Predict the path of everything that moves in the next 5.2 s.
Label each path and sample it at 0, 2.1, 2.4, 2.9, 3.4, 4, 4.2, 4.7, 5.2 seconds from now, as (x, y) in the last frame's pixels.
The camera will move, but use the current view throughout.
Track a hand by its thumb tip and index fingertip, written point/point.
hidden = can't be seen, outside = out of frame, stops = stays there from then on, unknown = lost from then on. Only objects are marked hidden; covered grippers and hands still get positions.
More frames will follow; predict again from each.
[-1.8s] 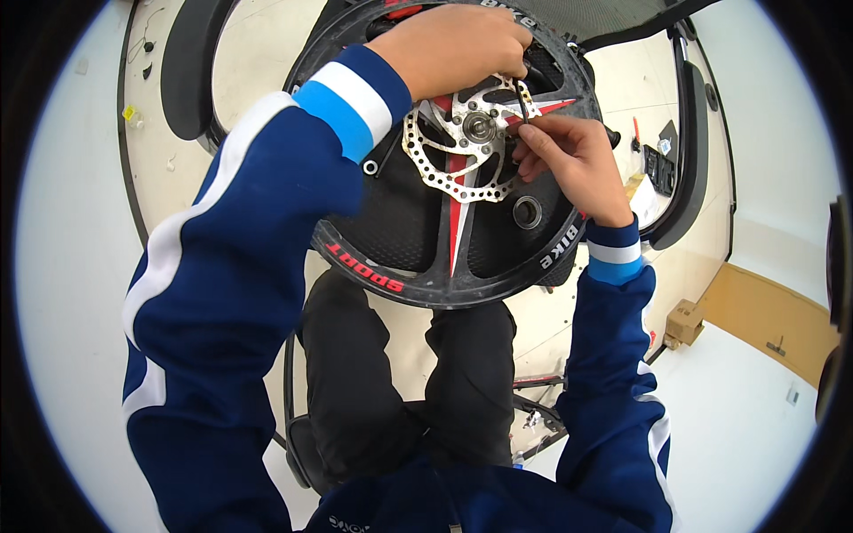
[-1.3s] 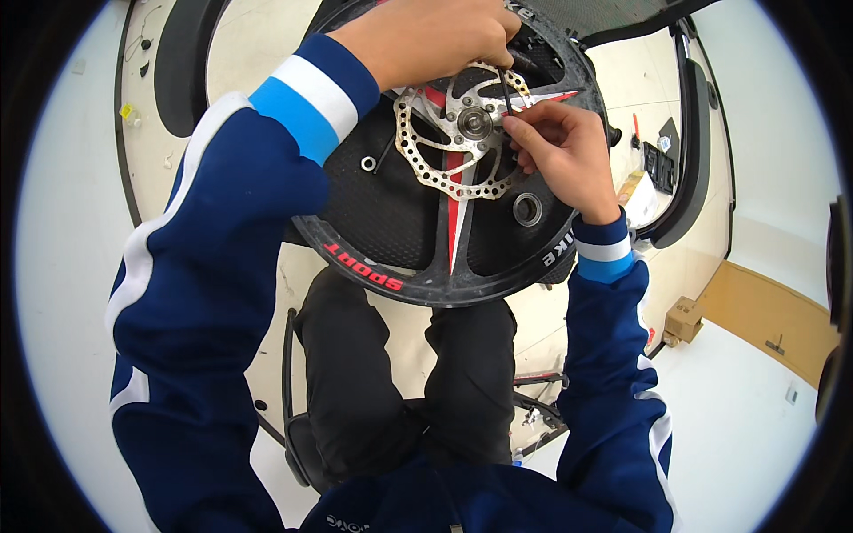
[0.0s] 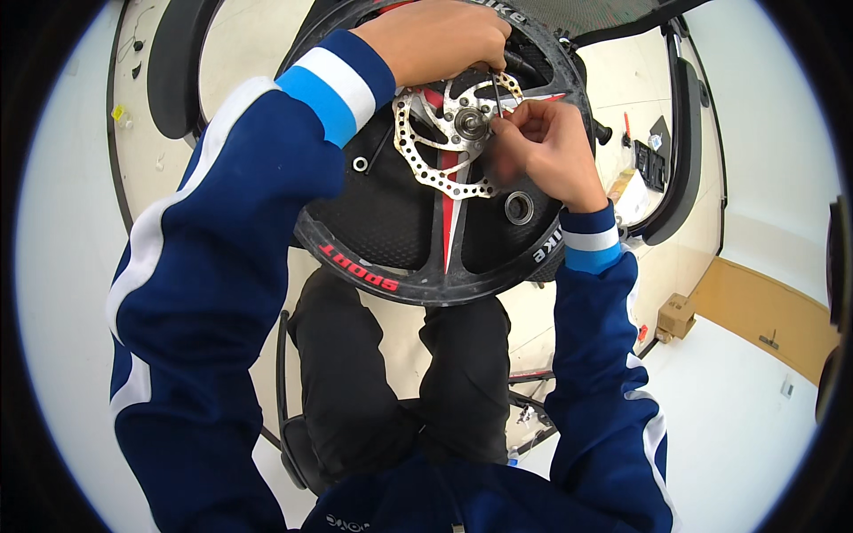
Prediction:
black bike wheel with brake disc: (467, 125) (467, 125) (467, 125) (467, 125) (459, 127) (462, 109) (456, 105) stops
black hex key: (497, 96) (486, 106) (466, 111) (495, 83) (392, 117) (429, 40) (446, 43) (499, 88) (489, 84)
left hand: (479, 67)/(493, 64) (470, 82)/(484, 63) (423, 110)/(436, 93) (447, 59)/(463, 50) (392, 131)/(387, 127) (418, 54)/(408, 53) (439, 50)/(429, 46) (465, 69)/(476, 59) (469, 63)/(474, 62)
right hand: (496, 123)/(503, 137) (482, 136)/(499, 143) (483, 135)/(501, 140) (506, 111)/(507, 117) (511, 106)/(512, 101) (512, 131)/(510, 147) (491, 145)/(489, 158) (529, 107)/(533, 92) (494, 113)/(492, 106)

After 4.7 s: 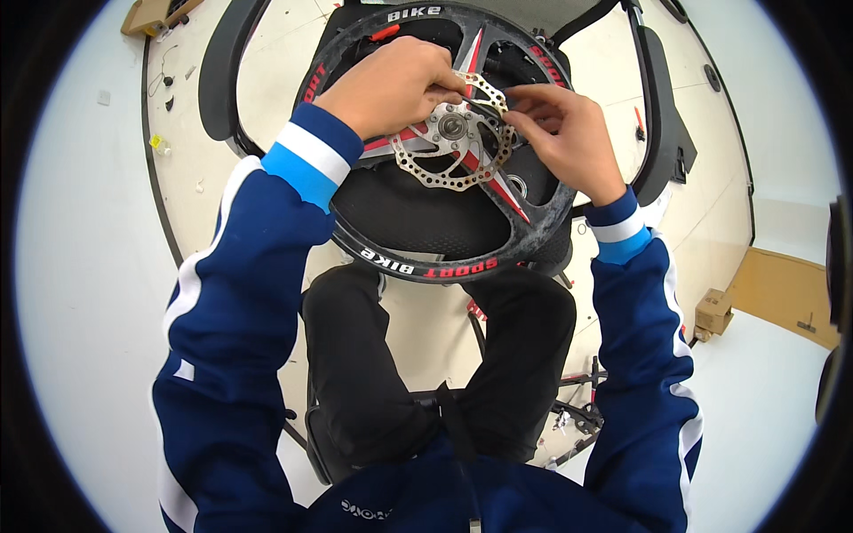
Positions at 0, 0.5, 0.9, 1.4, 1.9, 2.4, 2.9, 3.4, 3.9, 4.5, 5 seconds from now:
black hex key: (481, 105) (474, 102) (479, 103) (481, 101) (473, 101) (464, 104) (465, 111) (456, 117) (457, 111) (459, 91) (456, 98)
left hand: (449, 93)/(457, 82) (451, 88)/(456, 86) (464, 88)/(469, 84) (463, 83)/(471, 81) (456, 77)/(455, 76) (436, 81)/(457, 75) (432, 87)/(458, 78) (418, 107)/(431, 97) (421, 96)/(432, 91) (434, 70)/(443, 63) (422, 81)/(436, 73)
right hand: (510, 117)/(514, 103) (483, 128)/(482, 121) (485, 124)/(487, 120) (483, 122)/(485, 124) (476, 120)/(480, 124) (470, 122)/(475, 129) (467, 136)/(481, 139) (472, 136)/(484, 138) (478, 133)/(481, 126) (475, 116)/(479, 113) (474, 116)/(480, 112)

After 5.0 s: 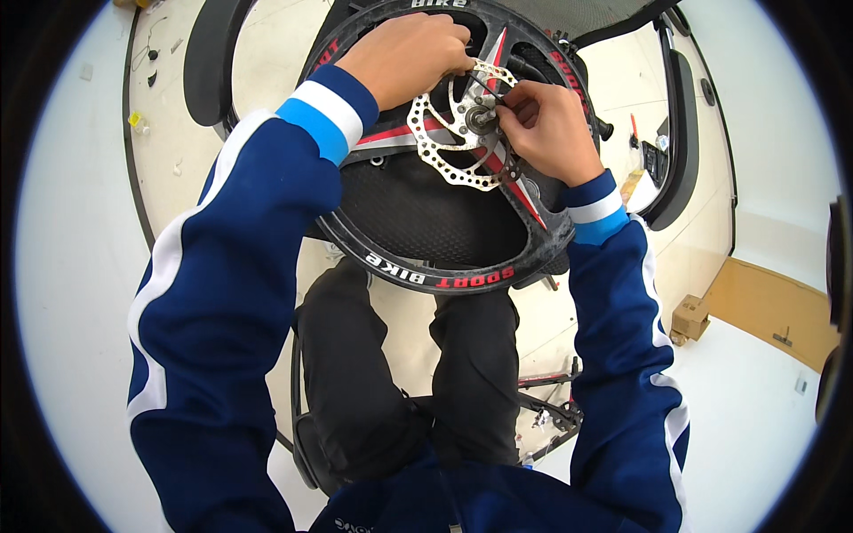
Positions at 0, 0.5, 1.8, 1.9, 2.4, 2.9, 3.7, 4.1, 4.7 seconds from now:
black bike wheel with brake disc: (476, 123) (476, 123) (476, 123) (476, 123) (476, 123) (476, 123) (476, 123) (453, 121) (452, 122)
black hex key: (485, 88) (469, 90) (454, 94) (453, 80) (446, 72) (444, 96) (440, 104) (434, 108) (432, 113)
left hand: (449, 64)/(465, 57) (420, 78)/(442, 68) (409, 108)/(418, 104) (413, 83)/(423, 70) (408, 51)/(423, 44) (398, 118)/(406, 109) (401, 146)/(400, 138) (400, 148)/(396, 144) (398, 162)/(399, 152)
right hand: (503, 110)/(508, 107) (491, 107)/(497, 101) (483, 103)/(481, 92) (482, 95)/(480, 81) (465, 94)/(468, 84) (478, 92)/(468, 81) (512, 66)/(514, 53) (494, 87)/(503, 103) (489, 84)/(497, 103)

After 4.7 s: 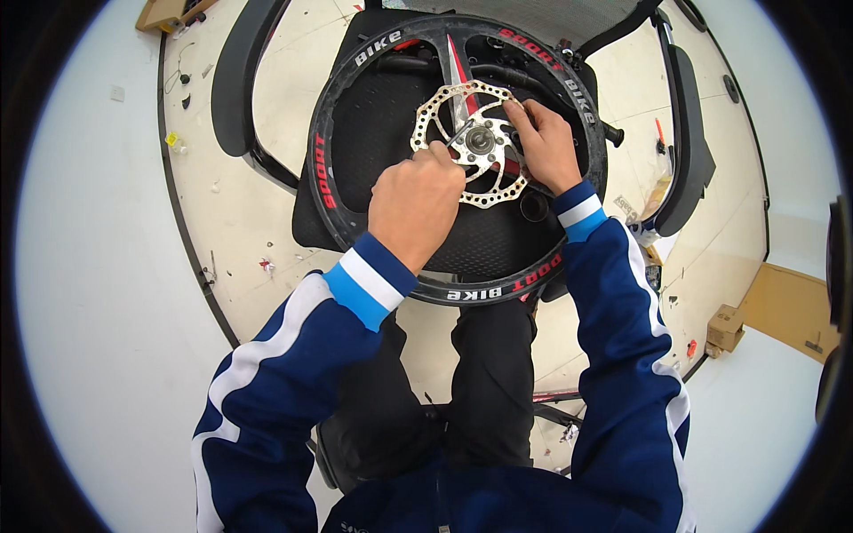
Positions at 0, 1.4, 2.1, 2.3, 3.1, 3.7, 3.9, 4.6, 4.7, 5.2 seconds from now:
black hex key: (458, 135) (465, 137) (503, 137) (461, 135) (437, 133) (470, 157) (474, 155) (482, 157) (486, 160) (468, 154)
left hand: (430, 180)/(431, 171) (459, 168)/(450, 174) (520, 162)/(519, 166) (433, 155)/(435, 143) (410, 149)/(413, 138) (486, 181)/(493, 201) (495, 178)/(507, 202) (496, 178)/(502, 199) (499, 178)/(506, 193) (464, 176)/(466, 192)
right hand: (509, 104)/(519, 121) (500, 110)/(498, 99) (494, 104)/(486, 92) (493, 133)/(489, 125) (468, 127)/(464, 117) (474, 130)/(461, 124) (487, 131)/(468, 121) (482, 138)/(493, 126) (478, 145)/(490, 135) (476, 142)/(480, 128)

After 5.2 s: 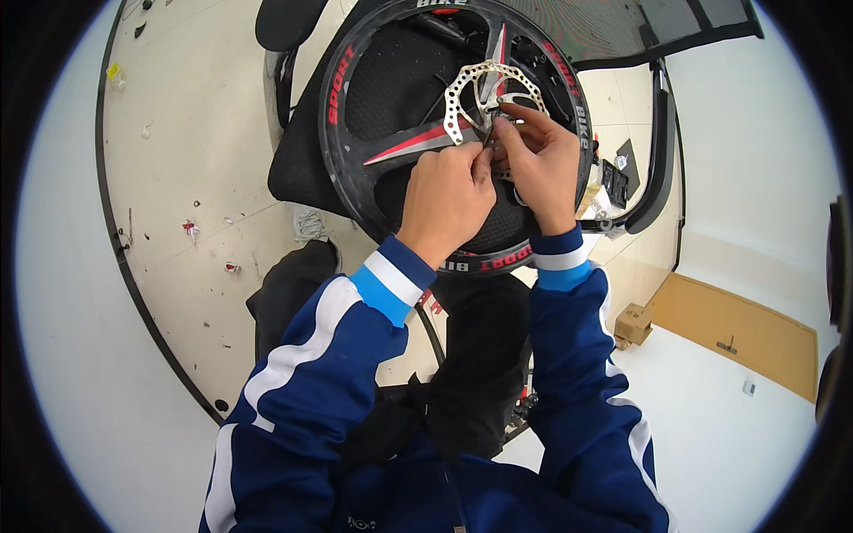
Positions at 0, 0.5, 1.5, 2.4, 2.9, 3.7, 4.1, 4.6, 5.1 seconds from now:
black hex key: (489, 133) (479, 123) (479, 132) (499, 138) (518, 130) (562, 118) (548, 112) stops
left hand: (487, 154)/(480, 169) (466, 145)/(462, 146) (459, 170)/(453, 170) (504, 191)/(495, 186) (530, 190)/(523, 184) (519, 103)/(526, 91) (537, 116)/(551, 102) (551, 128)/(547, 110) (549, 125)/(552, 104)
right hand: (500, 124)/(501, 112) (509, 128)/(509, 113) (457, 157)/(504, 117) (498, 150)/(507, 115) (517, 144)/(522, 114) (542, 124)/(537, 120) (528, 130)/(532, 122) (524, 130)/(525, 120) (519, 132)/(523, 118)

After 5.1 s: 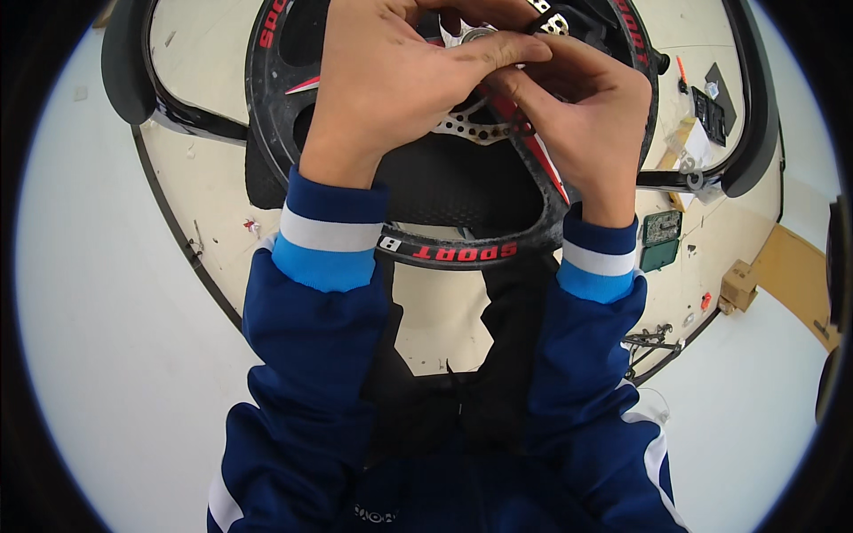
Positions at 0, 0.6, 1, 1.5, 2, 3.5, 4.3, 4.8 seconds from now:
black hex key: (540, 20) (542, 14) (564, 11) outside hidden (592, 37) (561, 29) (548, 14)
left hand: (535, 46)/(529, 10) (534, 54)/(539, 8) (550, 48)/(527, 20) (550, 36)/(547, 5) (557, 25)/(555, 6) (533, 60)/(538, 36) outside outside
right hand: (497, 70)/(502, 45) (504, 68)/(515, 48) (514, 63)/(518, 44) (521, 55)/(528, 39) (541, 52)/(549, 30) (627, 25)/(630, 5) (571, 79)/(578, 68) (529, 53)/(536, 67)

